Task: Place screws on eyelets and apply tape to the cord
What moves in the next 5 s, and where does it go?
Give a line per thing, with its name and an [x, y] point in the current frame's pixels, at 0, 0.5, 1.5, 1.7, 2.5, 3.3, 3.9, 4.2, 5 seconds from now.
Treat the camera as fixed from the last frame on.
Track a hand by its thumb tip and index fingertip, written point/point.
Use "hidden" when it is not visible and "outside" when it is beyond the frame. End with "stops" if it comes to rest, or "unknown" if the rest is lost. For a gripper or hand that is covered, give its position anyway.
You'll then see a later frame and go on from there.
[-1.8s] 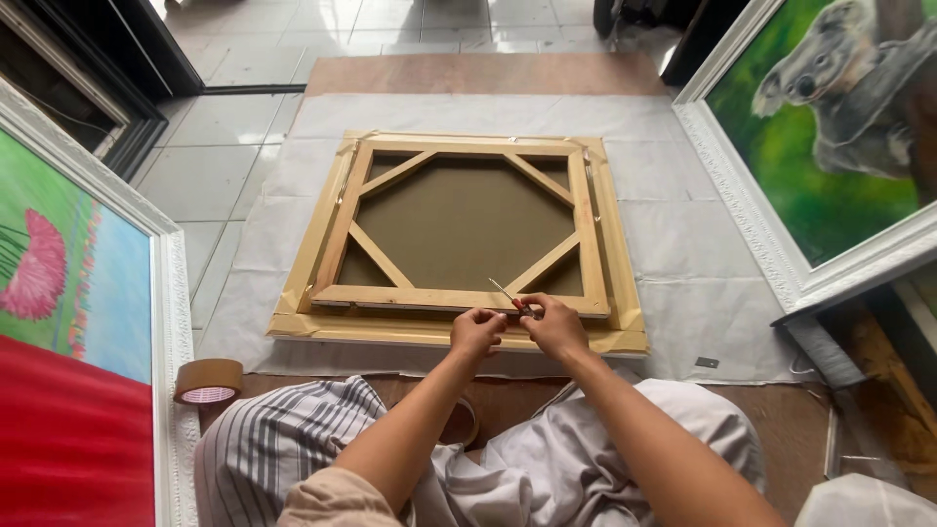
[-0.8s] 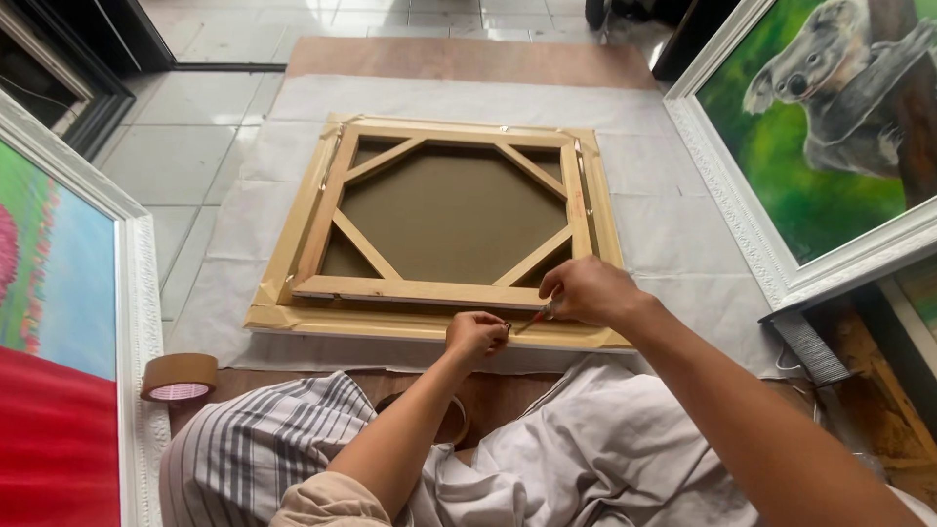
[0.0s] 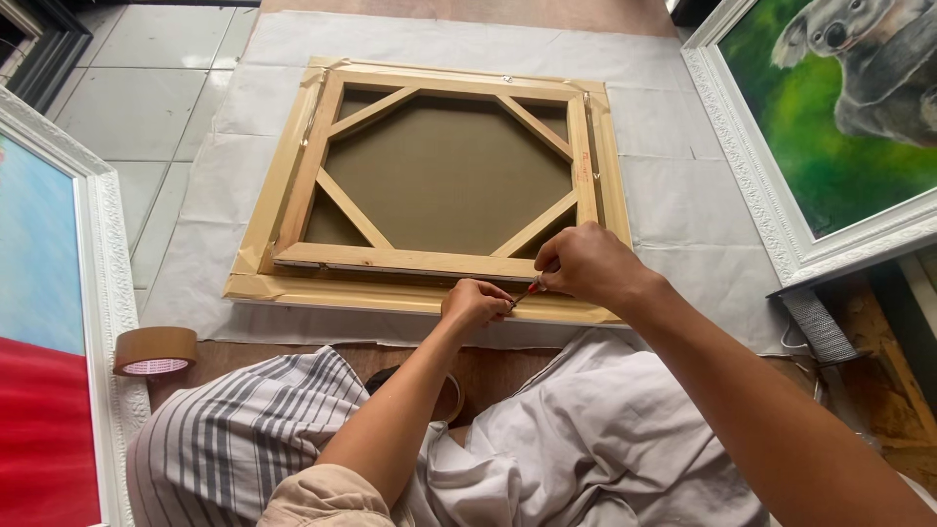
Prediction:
small screwdriver with clear and red handle: [534, 287] [529, 285] [526, 287] [518, 282] [518, 285] [519, 284] [515, 282] [511, 286] hidden
right hand: [545, 275]/[538, 275] [545, 276]/[531, 283] [530, 279]/[525, 282] [512, 255]/[530, 258] [519, 262]/[522, 275] [524, 267]/[526, 286] [507, 264]/[506, 249] [500, 265]/[530, 270] [512, 279]/[529, 284]

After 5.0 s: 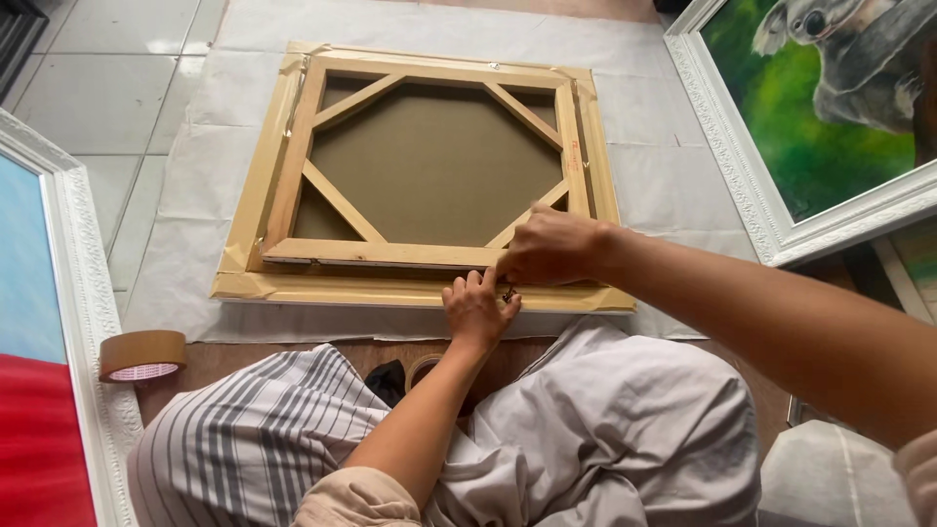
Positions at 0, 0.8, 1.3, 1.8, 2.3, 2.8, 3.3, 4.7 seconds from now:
right hand: [509, 271]/[526, 276] [535, 273]/[537, 279] [533, 276]/[528, 282] [517, 280]/[519, 286] [510, 271]/[515, 278] [503, 267]/[523, 272] [513, 277]/[524, 285] [508, 290]/[507, 293]

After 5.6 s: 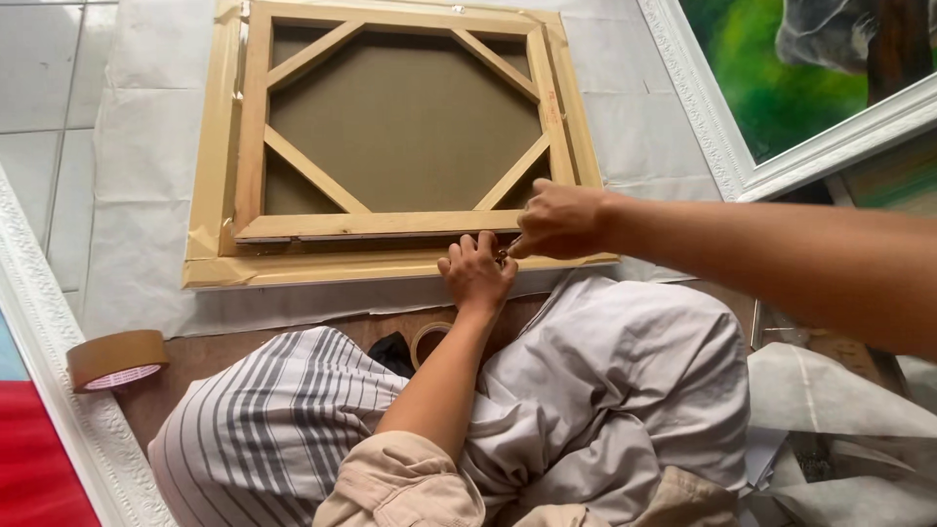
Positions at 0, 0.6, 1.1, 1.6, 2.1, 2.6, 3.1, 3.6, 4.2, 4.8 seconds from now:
wooden framed canvas: [401, 129] [401, 129] [401, 129] [401, 129] [401, 129] [401, 129] [401, 129] [401, 129] [394, 127] [420, 136]
small screwdriver with clear and red handle: [515, 243] hidden hidden [505, 253] [515, 238] [512, 245] [523, 238] [650, 222] [640, 223] [640, 223]
small metal eyelet with screw: [501, 255] hidden hidden [511, 266] [518, 265] [513, 260] [514, 259] [340, 197] stops
left hand: [508, 264]/[492, 248] [507, 265]/[490, 249] [503, 265]/[488, 255] [505, 273]/[492, 250] [509, 266]/[492, 254] [505, 261]/[490, 256] [505, 268]/[489, 256] [437, 249]/[413, 267] [358, 243]/[332, 258] [274, 151]/[259, 147]
right hand: [535, 239]/[528, 255] [517, 240]/[522, 246] [503, 237]/[506, 249] [527, 227]/[532, 241] [527, 233]/[508, 217] [522, 241]/[545, 232] [533, 221]/[540, 230] [634, 236]/[653, 243] [582, 207]/[587, 224] [461, 303]/[457, 304]

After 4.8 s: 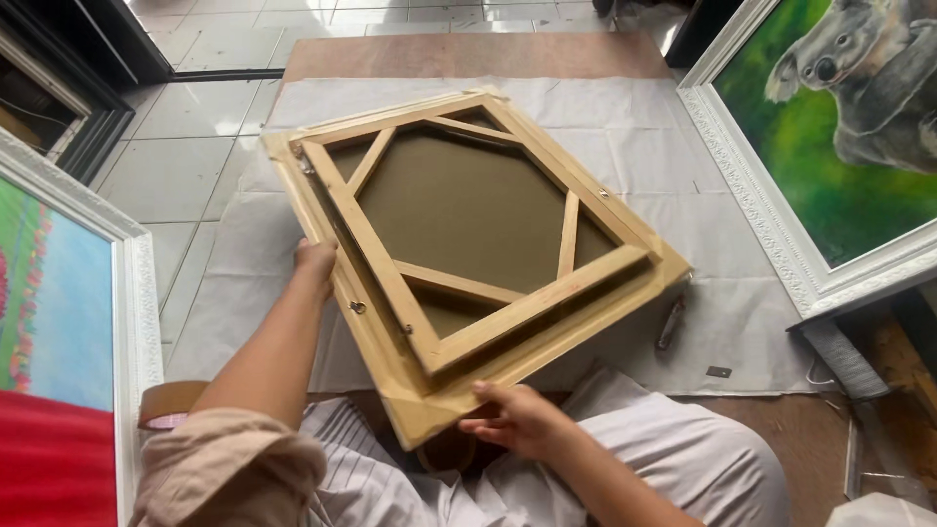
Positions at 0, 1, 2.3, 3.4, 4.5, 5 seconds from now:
wooden framed canvas: [466, 231] [467, 213] [490, 221] stops
spool of grey-white cord: [843, 359] [843, 359] [843, 359] hidden [716, 357] [720, 290]
length of grey-white cord: hidden hidden outside outside [615, 286] [497, 212]
left hand: [337, 242]/[327, 239] [441, 365]/[447, 292] outside outside [397, 237]/[407, 281] [237, 206]/[257, 213]
right hand: [474, 389]/[475, 390] [623, 279]/[643, 264] outside outside outside [766, 219]/[783, 229]

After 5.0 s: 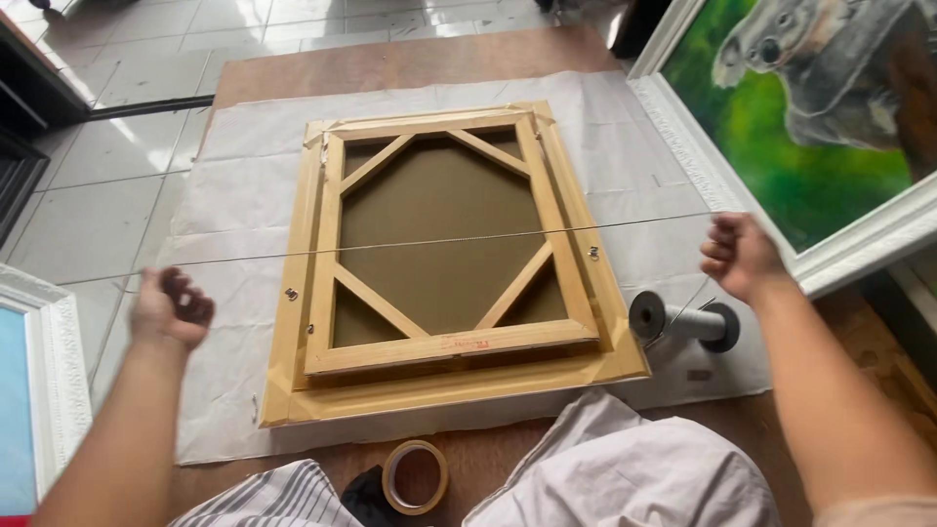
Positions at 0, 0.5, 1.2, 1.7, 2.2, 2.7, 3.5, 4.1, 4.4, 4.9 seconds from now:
spool of grey-white cord: [684, 322] [684, 322] [457, 455] [446, 470] [530, 441] [506, 418] [541, 427] [497, 436] [494, 450] [494, 450]
length of grey-white cord: [439, 242] [456, 261] [322, 370] [318, 343] [386, 373] [364, 363] [409, 405] [403, 417] [400, 403] [414, 406]
small dark cutter blade: [698, 375] [698, 375] [698, 375] [698, 375] [698, 375] [698, 375] [698, 375] [594, 308] [434, 360] [437, 354]
left hand: [149, 265]/[173, 271] [428, 293]/[425, 259] [220, 354]/[272, 370] outside [412, 370]/[422, 332] [301, 335]/[289, 373] [568, 360]/[570, 359] [413, 374]/[420, 367] [401, 356]/[397, 337] [428, 339]/[427, 336]
right hand: [716, 219]/[734, 228] [567, 312]/[556, 315] [438, 391]/[448, 412] [591, 309]/[594, 338] [443, 376]/[434, 395] [471, 347]/[472, 372] [704, 359]/[693, 340] [593, 319]/[603, 314] [457, 364]/[455, 354] [442, 357]/[442, 380]

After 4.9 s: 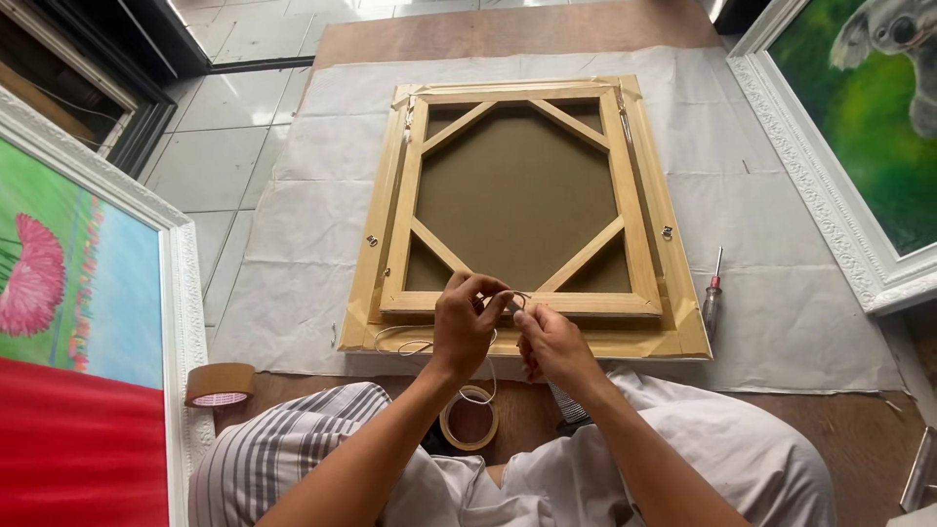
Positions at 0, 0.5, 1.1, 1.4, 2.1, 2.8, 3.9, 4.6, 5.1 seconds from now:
spool of grey-white cord: [572, 405] [575, 392] [579, 376] [580, 368] [540, 404] [540, 404] hidden hidden hidden
length of grey-white cord: [488, 351] [462, 344] [444, 341] [447, 340] [439, 354] [482, 355] [426, 334] stops
small dark cutter blade: [515, 306] [541, 288] [551, 311] [823, 236] [800, 292] [775, 352] hidden hidden hidden
left hand: [508, 291]/[507, 289] [536, 307]/[532, 310] [544, 321]/[535, 326] [528, 372]/[521, 371] [541, 320]/[535, 328] [501, 283]/[494, 282] [367, 240]/[374, 239] stops
right hand: [517, 311]/[514, 333] [551, 299]/[541, 317] [557, 310]/[552, 319] [821, 244]/[808, 254] [786, 281]/[781, 288] [521, 271]/[514, 270] [369, 257]/[390, 242] [377, 243]/[379, 243] [381, 240]/[379, 241]

